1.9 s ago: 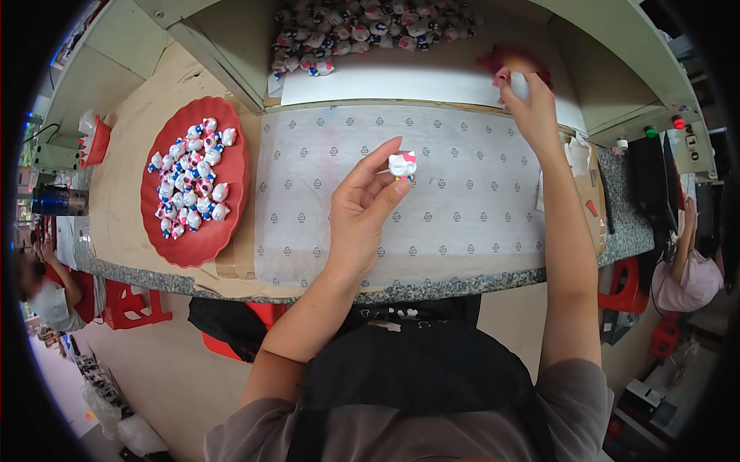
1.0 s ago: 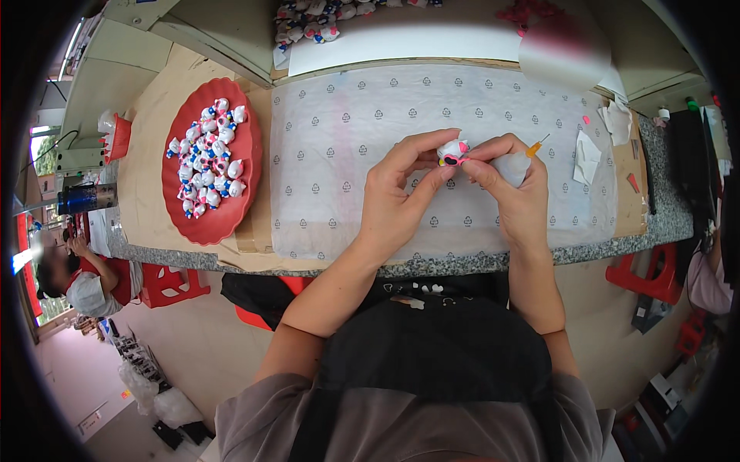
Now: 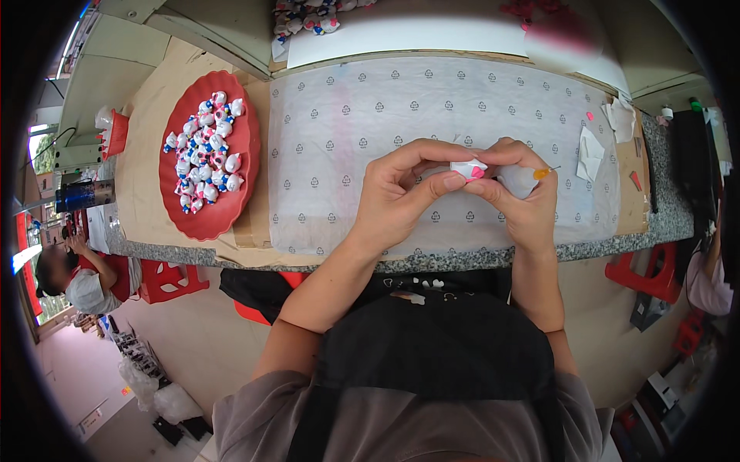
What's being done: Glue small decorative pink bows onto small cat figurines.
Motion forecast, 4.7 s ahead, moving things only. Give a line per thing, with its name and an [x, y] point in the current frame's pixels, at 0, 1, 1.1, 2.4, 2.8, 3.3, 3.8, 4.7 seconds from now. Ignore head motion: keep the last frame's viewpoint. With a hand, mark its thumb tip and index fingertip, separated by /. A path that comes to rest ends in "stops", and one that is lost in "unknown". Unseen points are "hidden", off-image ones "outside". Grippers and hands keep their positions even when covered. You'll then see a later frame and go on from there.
translucent glue bottle with orange needle tip: [518, 180] [520, 175] [520, 175] [530, 177] [526, 163] [516, 157] [556, 149] [511, 192]
left hand: [461, 180]/[468, 156] [459, 175]/[466, 147] [460, 175]/[465, 147] [470, 174]/[475, 147] [248, 108]/[227, 81] outside [430, 139]/[425, 101] [433, 158]/[421, 117]
right hand: [466, 184]/[475, 157] [475, 176]/[476, 148] [475, 176]/[476, 148] [481, 176]/[487, 153] [480, 166]/[508, 107] [499, 173]/[516, 134] [540, 162]/[566, 140] [477, 206]/[523, 179]

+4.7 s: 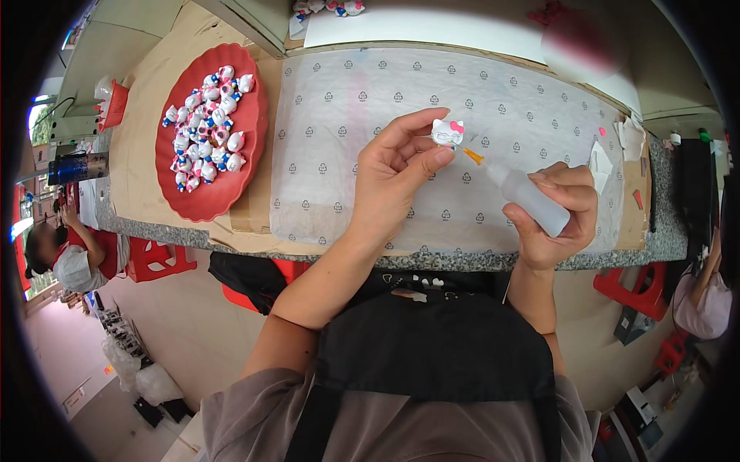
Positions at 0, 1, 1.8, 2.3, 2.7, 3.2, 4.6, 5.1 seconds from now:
translucent glue bottle with orange needle tip: [530, 198] [530, 198] [578, 185] [560, 35] [591, 84] [531, 171] [524, 186] [525, 180]
white cat figurine: [447, 133] [452, 138] [434, 132] [447, 135] [450, 133] [462, 145] [474, 171] [475, 162]
tiny pink glasses-shaped decoration: hidden hidden hidden hidden [550, 73] [466, 161] [476, 182] [472, 171]
left hand: [452, 155]/[444, 112] [457, 162]/[451, 118] [442, 151]/[433, 111] [449, 152]/[441, 115] [454, 158]/[445, 113] [463, 170]/[460, 127] [464, 183]/[471, 158] [466, 178]/[473, 143]
right hand: [494, 208]/[543, 187] [492, 209]/[541, 190] [554, 189]/[587, 163] [549, 37]/[563, 37] [560, 78]/[561, 74] [484, 165]/[488, 157] [471, 188]/[479, 158] [479, 181]/[484, 151]

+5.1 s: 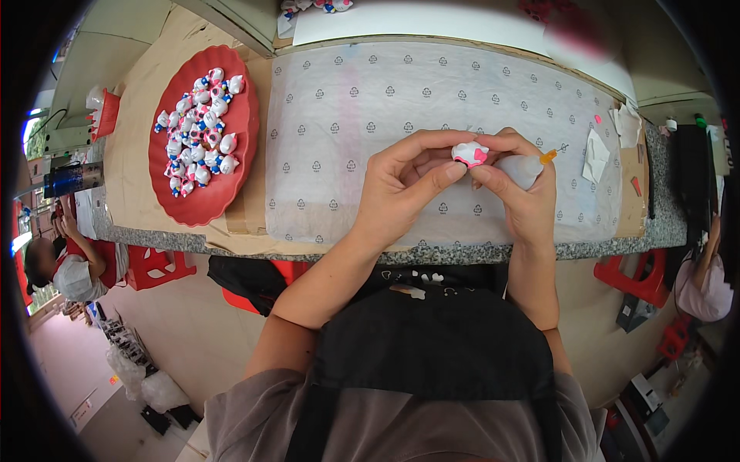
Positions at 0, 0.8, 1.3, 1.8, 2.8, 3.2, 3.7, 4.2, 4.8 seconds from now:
translucent glue bottle with orange needle tip: [521, 170] [518, 176] [516, 169] [515, 175] [526, 182] [529, 171] [535, 165] [536, 157] [551, 174]
left hand: [461, 171]/[467, 135] [458, 172]/[465, 141] [455, 168]/[462, 145] [452, 171]/[461, 148] outside [491, 3]/outside [499, 42]/[489, 19] [430, 102]/[435, 114] [442, 151]/[434, 110]
right hand: [475, 173]/[478, 143] [470, 177]/[476, 149] [467, 175]/[472, 148] [464, 179]/[473, 156] [496, 172]/[501, 146] [496, 162]/[501, 139] [500, 156]/[505, 131] [526, 170]/[531, 135] [525, 187]/[565, 160]

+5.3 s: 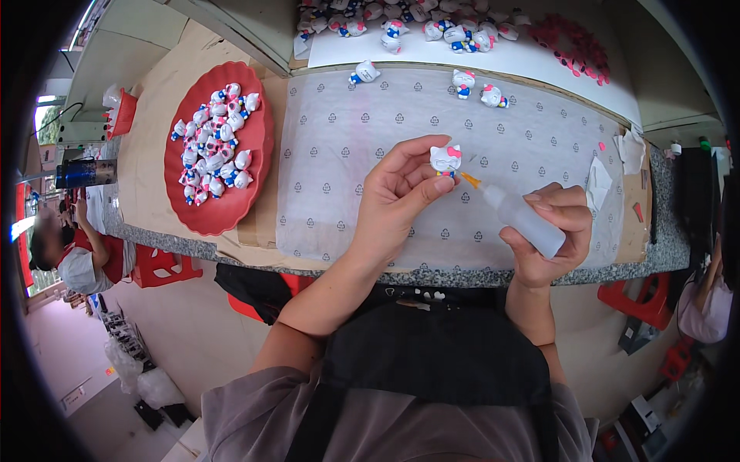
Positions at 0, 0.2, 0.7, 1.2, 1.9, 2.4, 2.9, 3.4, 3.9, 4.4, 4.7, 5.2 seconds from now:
translucent glue bottle with orange needle tip: [526, 221] [525, 222] [530, 222] [525, 226] [526, 228] [592, 129] [578, 69] [536, 202] [524, 193] [512, 205] [516, 211] [518, 204]
white cat figurine: [445, 159] [445, 160] [446, 162] [450, 165] [449, 166] [435, 162] [440, 164] [454, 166] [465, 178] [470, 191] [473, 201] [475, 188]
tiny pink glasses-shaped decoration: hidden hidden hidden hidden hidden hidden [551, 58] [475, 194] [465, 189] [472, 201] [474, 211] [475, 198]
left hand: [451, 183]/[444, 140] [452, 183]/[444, 140] [450, 184]/[446, 142] [455, 188]/[450, 144] [456, 191]/[453, 146] [443, 185]/[436, 141] [447, 188]/[443, 144] [456, 190]/[455, 147] [463, 201]/[467, 161] [460, 207]/[466, 173] [462, 213]/[471, 185] [465, 203]/[473, 172]
right hand: [488, 234]/[538, 209] [487, 234]/[537, 210] [493, 229]/[543, 213] [491, 241]/[538, 215] [492, 233]/[538, 216] [578, 134]/[586, 109] [554, 69]/[555, 60] [490, 196]/[497, 188] [483, 191]/[489, 185] [464, 213]/[474, 173] [467, 218]/[478, 187] [477, 206]/[479, 179]

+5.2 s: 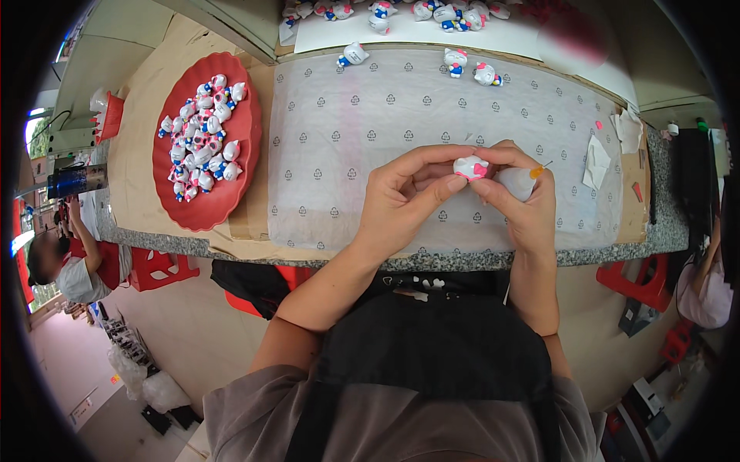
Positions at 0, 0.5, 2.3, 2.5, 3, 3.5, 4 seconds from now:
translucent glue bottle with orange needle tip: [516, 182] [526, 193] [538, 191] [529, 199] [526, 201] [527, 202] hidden
white cat figurine: [471, 167] [476, 188] hidden hidden hidden hidden hidden
white cat figurine: [487, 75] [487, 75] [441, 137] [442, 137] [441, 138] [445, 141] [448, 144]
left hand: [461, 183]/[467, 151] [472, 207]/[476, 177] [445, 159]/[435, 115] stops
right hand: [474, 186]/[474, 159] [480, 204]/[486, 176] [512, 205]/[555, 180] [495, 212]/[543, 189] stops

